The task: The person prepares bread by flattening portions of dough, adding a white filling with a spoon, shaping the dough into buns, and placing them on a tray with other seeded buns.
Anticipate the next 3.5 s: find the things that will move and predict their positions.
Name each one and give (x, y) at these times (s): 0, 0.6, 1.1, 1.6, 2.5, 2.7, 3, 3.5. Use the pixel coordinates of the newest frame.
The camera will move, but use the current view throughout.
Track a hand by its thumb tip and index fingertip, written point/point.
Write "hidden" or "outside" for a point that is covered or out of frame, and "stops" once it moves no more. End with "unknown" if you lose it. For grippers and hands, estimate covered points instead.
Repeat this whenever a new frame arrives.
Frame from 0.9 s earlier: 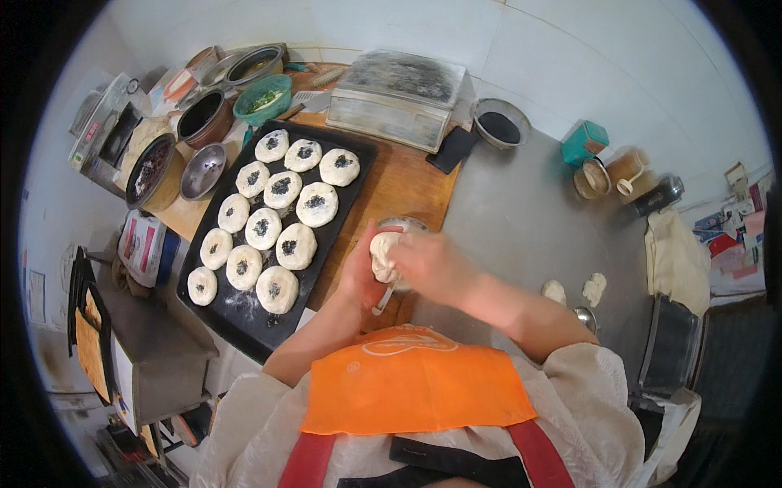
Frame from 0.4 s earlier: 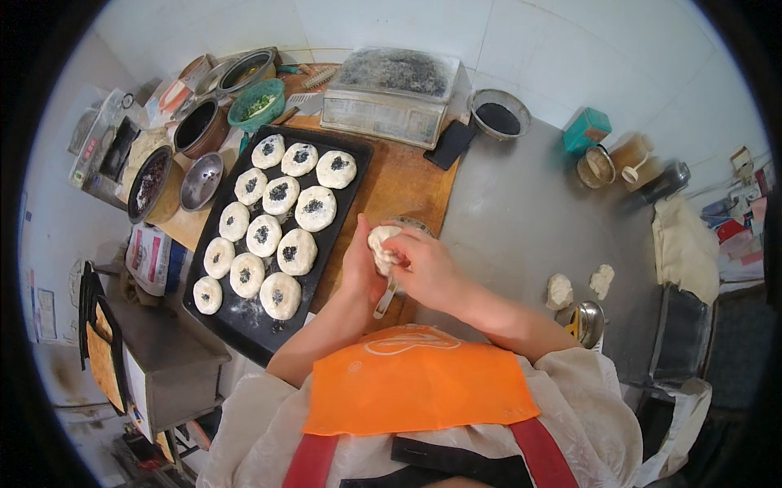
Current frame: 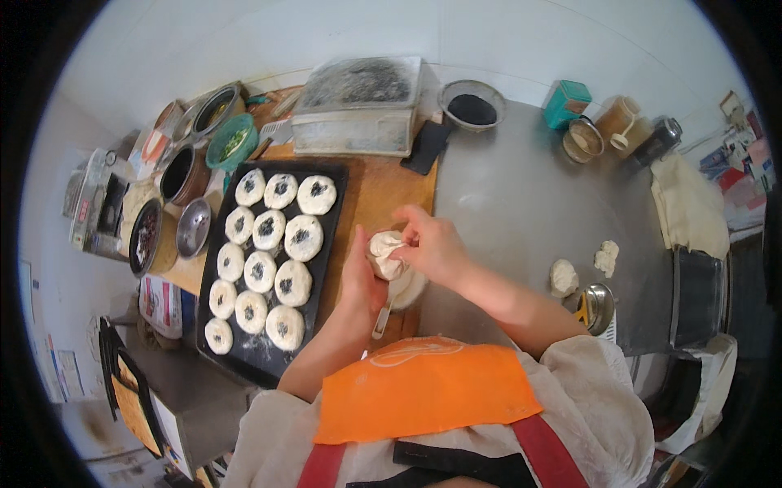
filled dough bun: (387, 254) (447, 160) (453, 108) (590, 133) (436, 231) (344, 300) (259, 345) (248, 356)
left hand: (357, 229)/(387, 229) (383, 188)/(395, 193) (357, 226)/(371, 229) (379, 223)/(394, 227) (387, 226)/(433, 219) (298, 293)/(342, 277) (230, 362)/(248, 339) (276, 377)/(270, 366)
right hand: (399, 254)/(396, 224) (446, 157)/(446, 141) (459, 110)/(456, 97) (586, 132)/(592, 124) (465, 219)/(445, 196) (364, 300)/(357, 253) (265, 357)/(250, 323) (250, 357)/(234, 345)

